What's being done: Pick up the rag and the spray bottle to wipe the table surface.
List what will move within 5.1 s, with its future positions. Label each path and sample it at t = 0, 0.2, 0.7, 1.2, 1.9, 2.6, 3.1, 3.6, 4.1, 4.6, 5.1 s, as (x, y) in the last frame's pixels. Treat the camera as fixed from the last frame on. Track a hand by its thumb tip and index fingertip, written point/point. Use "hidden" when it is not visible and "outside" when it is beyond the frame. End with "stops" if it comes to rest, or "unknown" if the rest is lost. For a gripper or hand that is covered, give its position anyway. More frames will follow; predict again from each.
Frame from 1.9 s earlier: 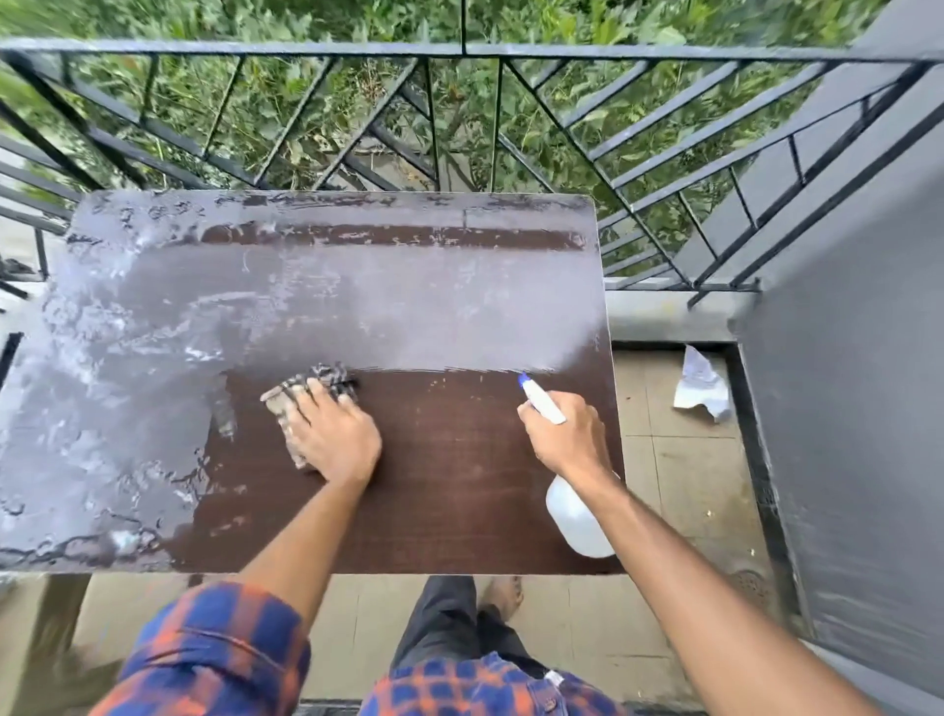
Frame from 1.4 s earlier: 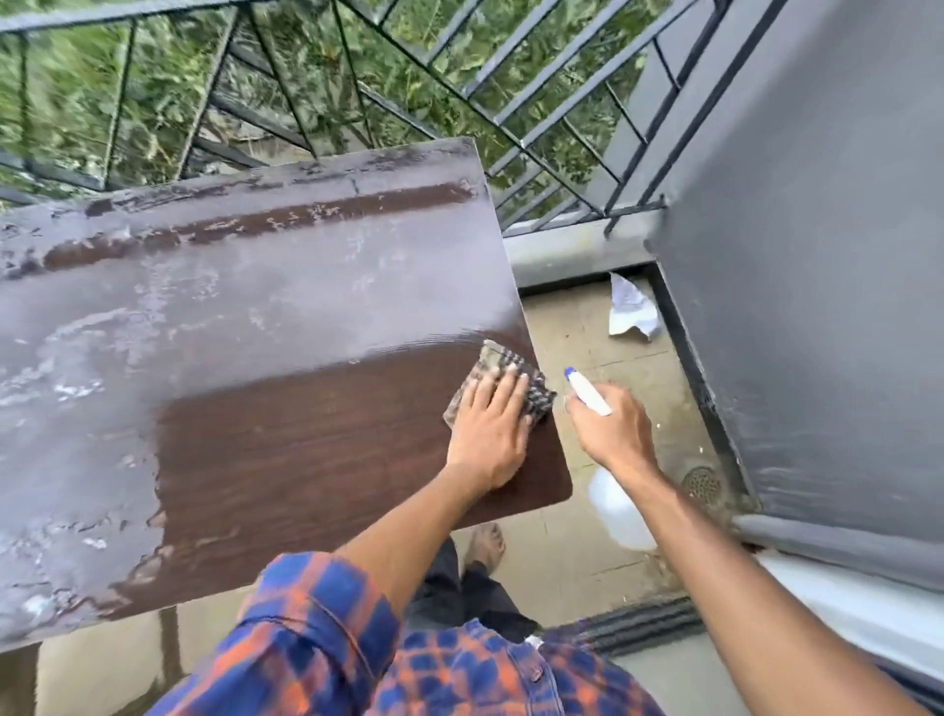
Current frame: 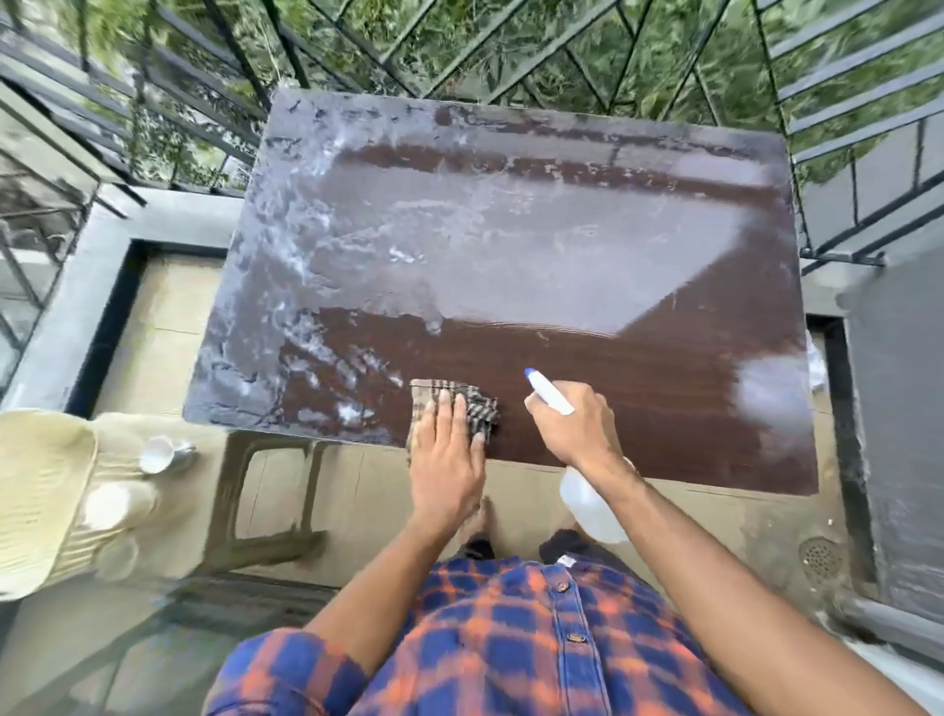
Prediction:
checkered rag: (450, 412) (452, 376) (447, 380) (442, 228) (473, 116) (515, 137) (392, 112) (290, 147) (418, 167) (259, 217) (379, 243)
white spray bottle with blue nozzle: (581, 469) (574, 452) (592, 403) (563, 319) (545, 247) (562, 258) (513, 232) (459, 223) (491, 254) (413, 253) (488, 292)
left hand: (474, 436)/(455, 403) (477, 395)/(461, 364) (471, 402)/(450, 372) (465, 245)/(446, 224) (491, 128)/(477, 108) (531, 151)/(526, 131) (405, 116)/(395, 106) (307, 147)/(284, 138) (434, 187)/(430, 171) (272, 225)/(253, 212) (401, 262)/(390, 239)
right hand: (537, 399)/(540, 421) (532, 380)/(546, 405) (542, 342)/(556, 363) (518, 268)/(529, 282) (526, 197)/(531, 211) (545, 200)/(549, 222) (486, 178)/(490, 196) (422, 170)/(442, 191) (458, 196)/(471, 216) (367, 202)/(382, 220) (445, 242)/(445, 251)

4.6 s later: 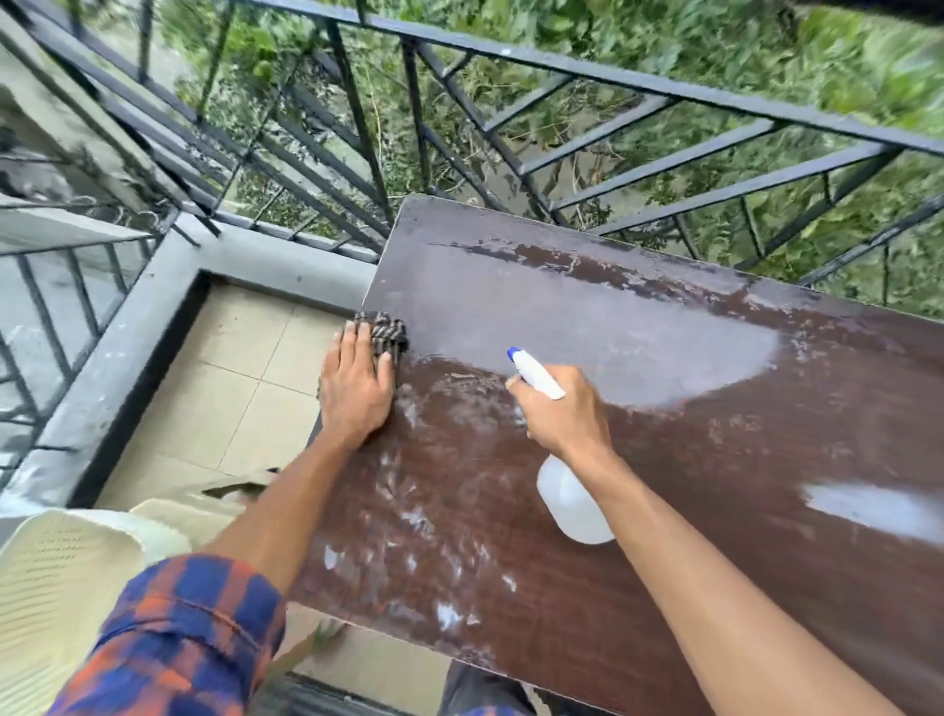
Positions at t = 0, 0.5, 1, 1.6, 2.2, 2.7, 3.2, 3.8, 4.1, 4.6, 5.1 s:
checkered rag: (369, 343) (502, 398) (512, 467) (463, 466) (320, 513) (498, 568) (426, 622) (294, 577) (295, 577) (302, 552) (365, 368)
white spray bottle with blue nozzle: (568, 459) (664, 539) (664, 601) (571, 629) (476, 656) outside outside (496, 695) (489, 663) (461, 594) (487, 472)
left hand: (383, 357)/(360, 331) (526, 428)/(513, 392) (529, 509)/(530, 464) (482, 500)/(475, 453) (346, 536)/(324, 496) (517, 623)/(516, 566) (419, 668)/(452, 629) (284, 619)/(308, 572) (286, 619)/(301, 567) (291, 578)/(301, 531) (366, 383)/(368, 352)
right hand: (516, 382)/(531, 406) (607, 451)/(610, 466) (592, 508)/(595, 526) (522, 521)/(516, 545) (431, 558)/(443, 579) (568, 636)/(572, 656) (541, 645)/(547, 666) (442, 601)/(458, 615) (436, 571)/(452, 587) (418, 509)/(426, 523) (427, 403)/(438, 417)

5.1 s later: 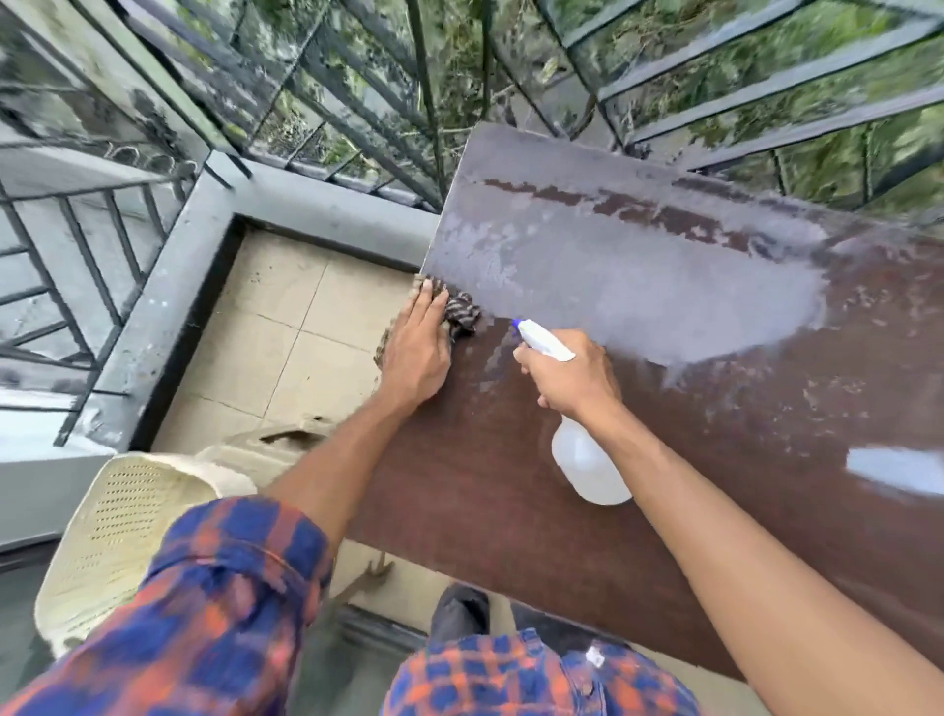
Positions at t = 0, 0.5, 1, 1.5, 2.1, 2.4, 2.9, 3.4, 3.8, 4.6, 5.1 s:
checkered rag: (438, 313) (500, 152) (585, 161) (710, 229) (484, 253) (662, 328) (501, 339) (530, 439) (579, 513) (504, 528) (684, 580)
white spray bottle with blue nozzle: (581, 424) (630, 268) (728, 318) (803, 373) (706, 426) (768, 454) (678, 497) (655, 613) outside outside outside
left hand: (440, 329)/(440, 296) (497, 159)/(492, 135) (595, 162)/(591, 147) (716, 255)/(718, 231) (505, 265)/(487, 244) (688, 369)/(693, 340) (514, 362)/(513, 335) (552, 475)/(552, 435) (578, 553)/(593, 518) (542, 552)/(513, 511) (704, 634)/(700, 577)
right hand: (519, 351)/(527, 366) (575, 205)/(590, 224) (687, 240)/(691, 265) (774, 286)/(766, 308) (674, 336)/(665, 358) (736, 361)/(726, 379) (647, 403)/(644, 423) (624, 509)/(622, 527) (664, 635)/(658, 659) (679, 661)/(678, 671) (803, 652)/(793, 667)

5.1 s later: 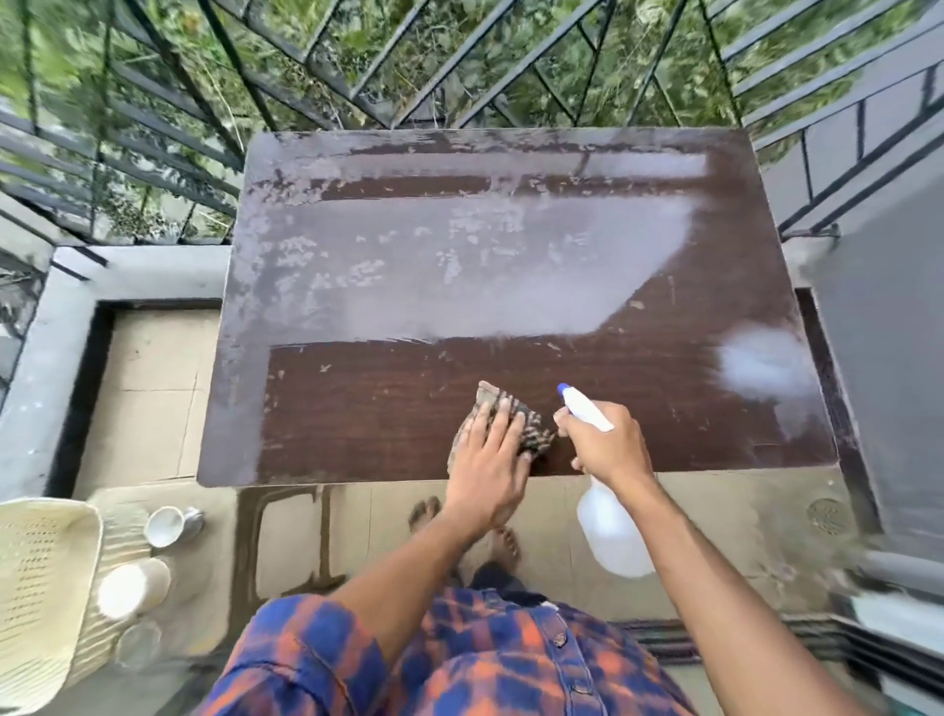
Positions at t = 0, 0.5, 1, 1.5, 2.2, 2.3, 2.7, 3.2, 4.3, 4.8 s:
checkered rag: (503, 422) (495, 271) (513, 155) (378, 148) (323, 198) (380, 205) (429, 253) (255, 309) (239, 431) (401, 444)
white spray bottle with blue nozzle: (609, 492) (588, 388) (566, 296) (515, 265) (455, 302) (471, 310) (490, 343) (445, 366) (489, 475) (569, 508)
left hand: (525, 454)/(517, 417) (508, 291)/(500, 261) (524, 168)/(517, 151) (383, 148)/(374, 143) (344, 199)/(327, 187) (401, 213)/(388, 197) (436, 273)/(438, 254) (278, 312)/(254, 303) (253, 438)/(228, 424) (442, 445)/(405, 435)
right hand: (566, 419)/(568, 435) (555, 324)/(559, 340) (542, 241)/(544, 256) (483, 216)/(484, 229) (419, 253)/(424, 267) (436, 261)/(437, 274) (458, 287)/(457, 299) (399, 315)/(404, 329) (427, 422)/(438, 434) (518, 446)/(526, 458)

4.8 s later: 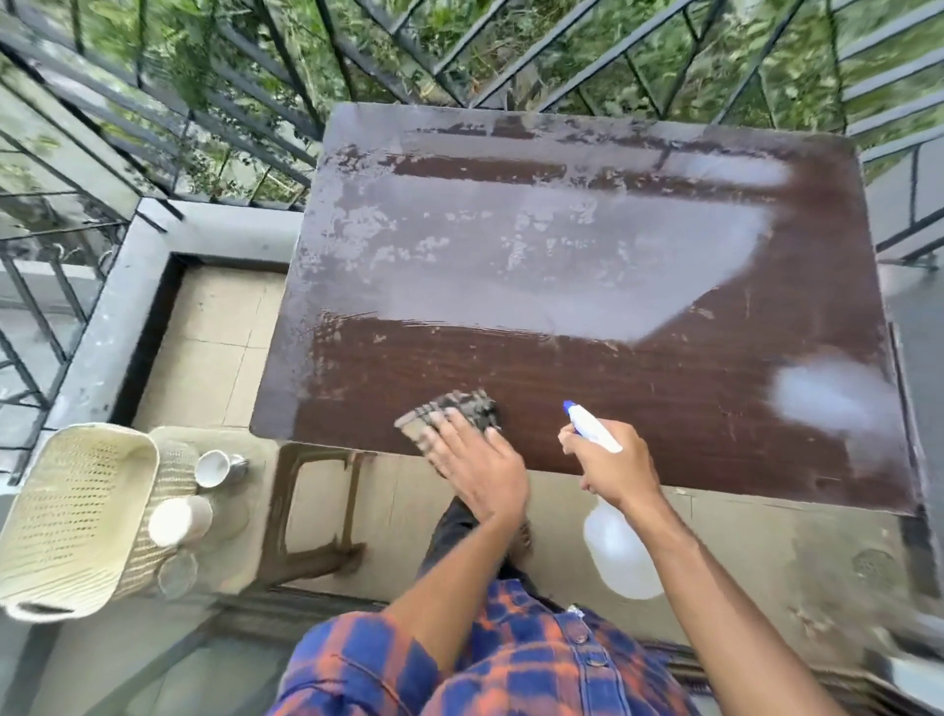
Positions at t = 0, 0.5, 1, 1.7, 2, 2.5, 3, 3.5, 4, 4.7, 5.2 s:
checkered rag: (448, 421) (587, 430) (751, 463) (885, 437) (851, 280) (845, 411) (841, 156) (862, 260) (822, 186) (770, 410) (762, 451)
white spray bottle with blue nozzle: (615, 512) (724, 566) (828, 580) outside outside outside (901, 364) (921, 357) (903, 336) (907, 379) (885, 468)
left hand: (489, 428)/(452, 413) (597, 472)/(602, 425) (743, 507)/(770, 478) (887, 467)/(906, 450) (868, 304)/(837, 277) (832, 436)/(861, 423) (843, 175)/(840, 148) (856, 300)/(871, 286) (814, 213)/(822, 194) (758, 444)/(787, 426) (749, 494)/(777, 476)
right hand: (569, 441)/(575, 455) (707, 477)/(699, 489) (827, 488)/(814, 507) outside/(939, 460) outside/(941, 393) (941, 397)/(920, 414) (909, 285)/(881, 312) (923, 277)/(902, 302) (896, 261)/(882, 274) (903, 298)/(885, 321) (878, 385)/(860, 405)

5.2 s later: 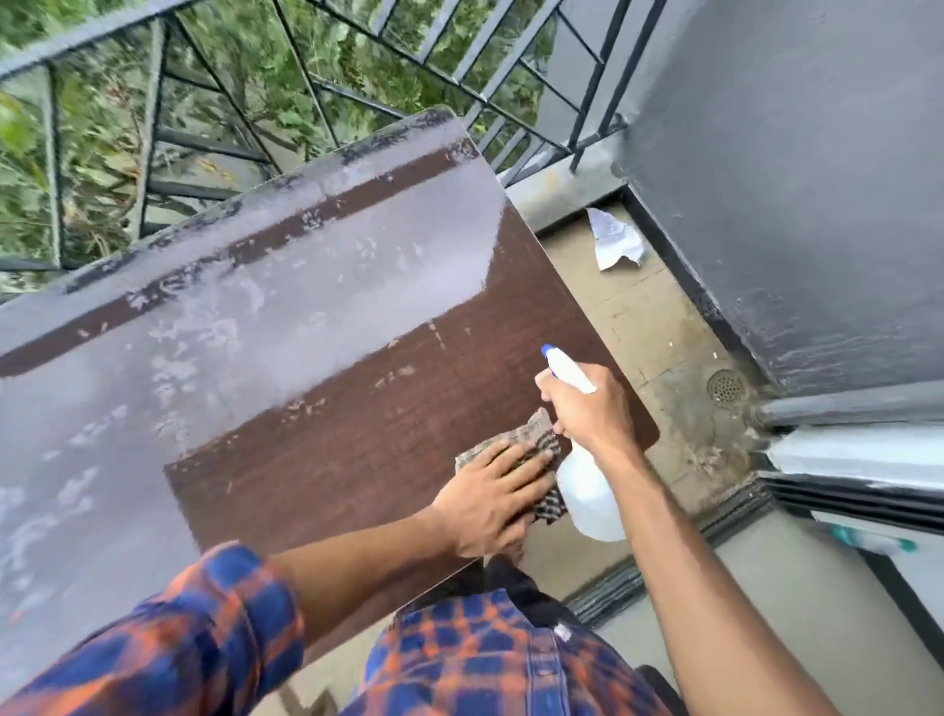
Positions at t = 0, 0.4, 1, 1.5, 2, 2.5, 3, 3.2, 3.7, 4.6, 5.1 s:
checkered rag: (519, 465) (458, 419) (294, 198) (316, 282) (425, 491) (408, 501) (239, 268) (210, 246) (295, 421) (260, 449) (169, 277)
white spray bottle with blue nozzle: (587, 455) (526, 430) (438, 336) (461, 398) (492, 538) (455, 551) (321, 413) (322, 413) (375, 499) (350, 546) (271, 427)
left hand: (526, 521)/(543, 478) (455, 448)/(481, 416) (301, 221)/(304, 192) (340, 316)/(336, 284) (446, 542)/(452, 492) (402, 540)/(429, 496) (243, 302)/(252, 269) (216, 274)/(215, 237) (318, 470)/(317, 421) (254, 494)/(275, 442) (174, 309)/(181, 273)
right hand: (543, 380)/(547, 398) (473, 362)/(479, 377) (390, 277)/(400, 291) (421, 333)/(426, 348) (442, 461)/(444, 466) (407, 481)/(413, 495) (268, 350)/(280, 364) (277, 351)/(290, 366) (335, 427)/(341, 445) (290, 474)/(297, 486) (216, 358)/(223, 378)

